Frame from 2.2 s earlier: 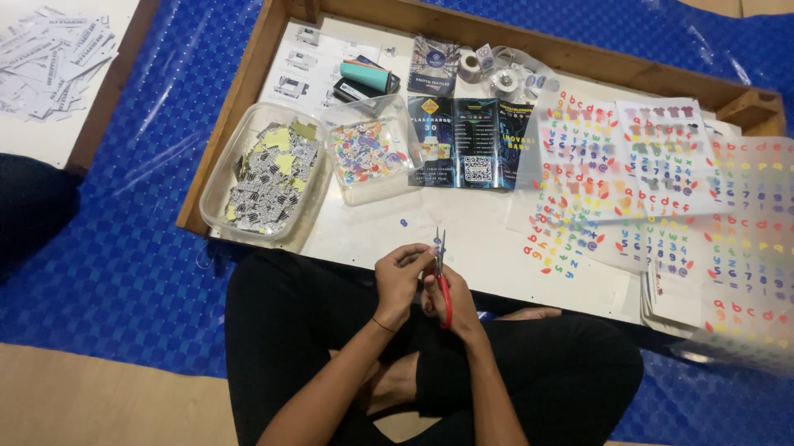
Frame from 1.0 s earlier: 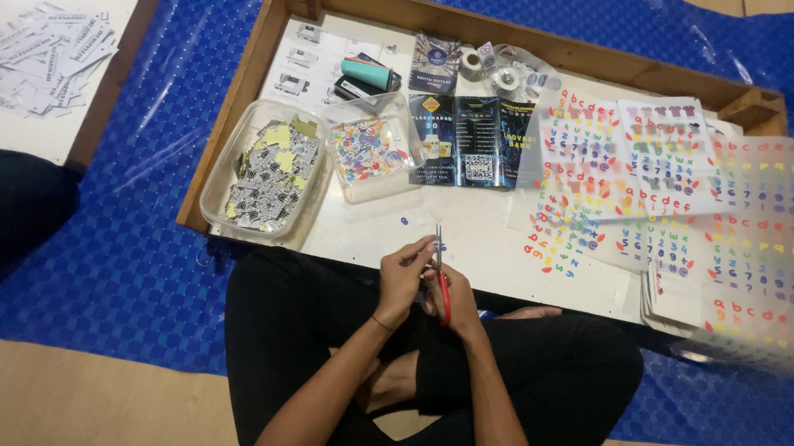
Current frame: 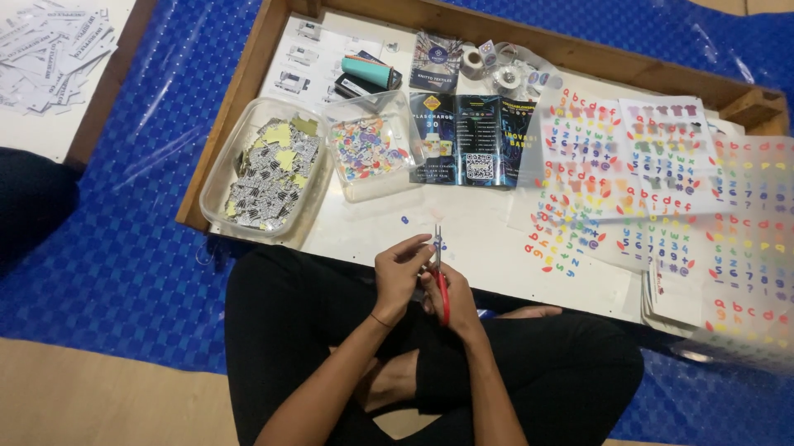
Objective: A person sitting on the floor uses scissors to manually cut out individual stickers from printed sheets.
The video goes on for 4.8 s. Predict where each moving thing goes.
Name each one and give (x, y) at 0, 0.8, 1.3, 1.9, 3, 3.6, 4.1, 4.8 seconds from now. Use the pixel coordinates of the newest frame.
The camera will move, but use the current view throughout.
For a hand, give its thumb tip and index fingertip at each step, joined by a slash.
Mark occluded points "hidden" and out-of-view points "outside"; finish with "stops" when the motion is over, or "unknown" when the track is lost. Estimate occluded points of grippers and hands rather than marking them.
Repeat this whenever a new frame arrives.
left hand: (433, 250)/(427, 234) (434, 250)/(428, 233) (435, 251)/(430, 234) (430, 248)/(420, 226) (435, 253)/(427, 228) (434, 256)/(430, 231) (431, 257)/(429, 234) (434, 252)/(437, 252)

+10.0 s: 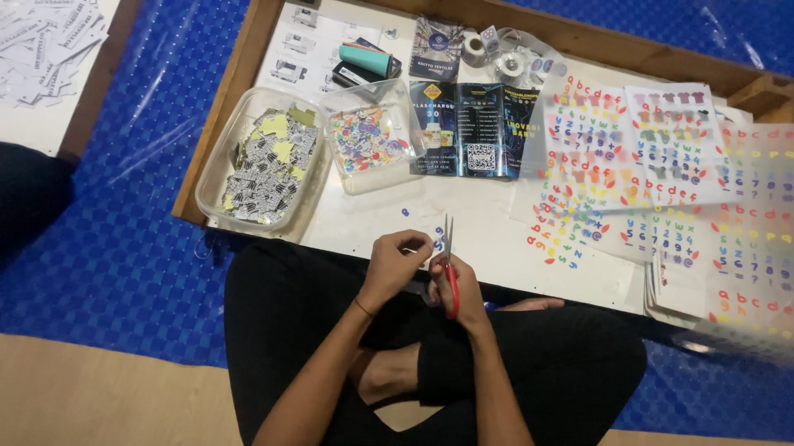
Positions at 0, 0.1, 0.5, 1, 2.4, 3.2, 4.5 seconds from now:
red-handled scissors: (448, 265) (443, 266) (440, 268) (443, 267) (465, 258) (448, 266) (447, 265)
right hand: (435, 264)/(429, 272) (427, 268)/(425, 275) (422, 274)/(420, 276) (421, 276)/(421, 275) (444, 255)/(442, 256) (430, 261)/(425, 269) (427, 262)/(425, 276)

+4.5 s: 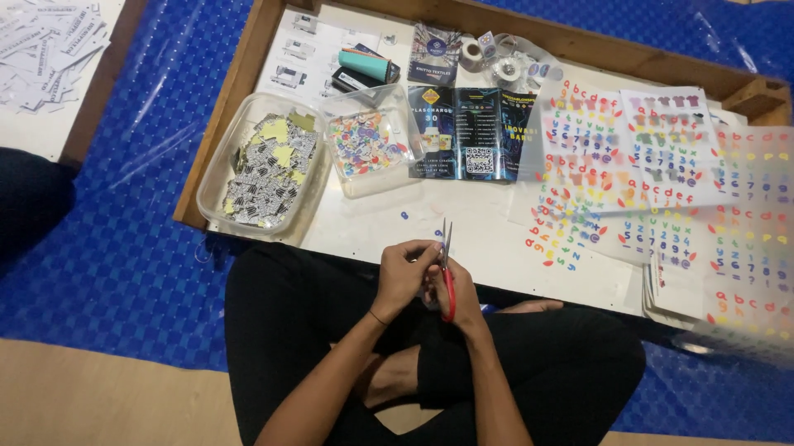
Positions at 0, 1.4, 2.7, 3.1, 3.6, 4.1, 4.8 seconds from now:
red-handled scissors: (447, 269) (442, 272) (474, 262) (454, 268) (449, 269) (447, 270) (441, 271)
right hand: (427, 266)/(425, 280) (417, 279)/(423, 282) (454, 254)/(453, 255) (436, 265)/(432, 263) (421, 270)/(426, 276) (421, 269)/(424, 277) (416, 284)/(420, 282)

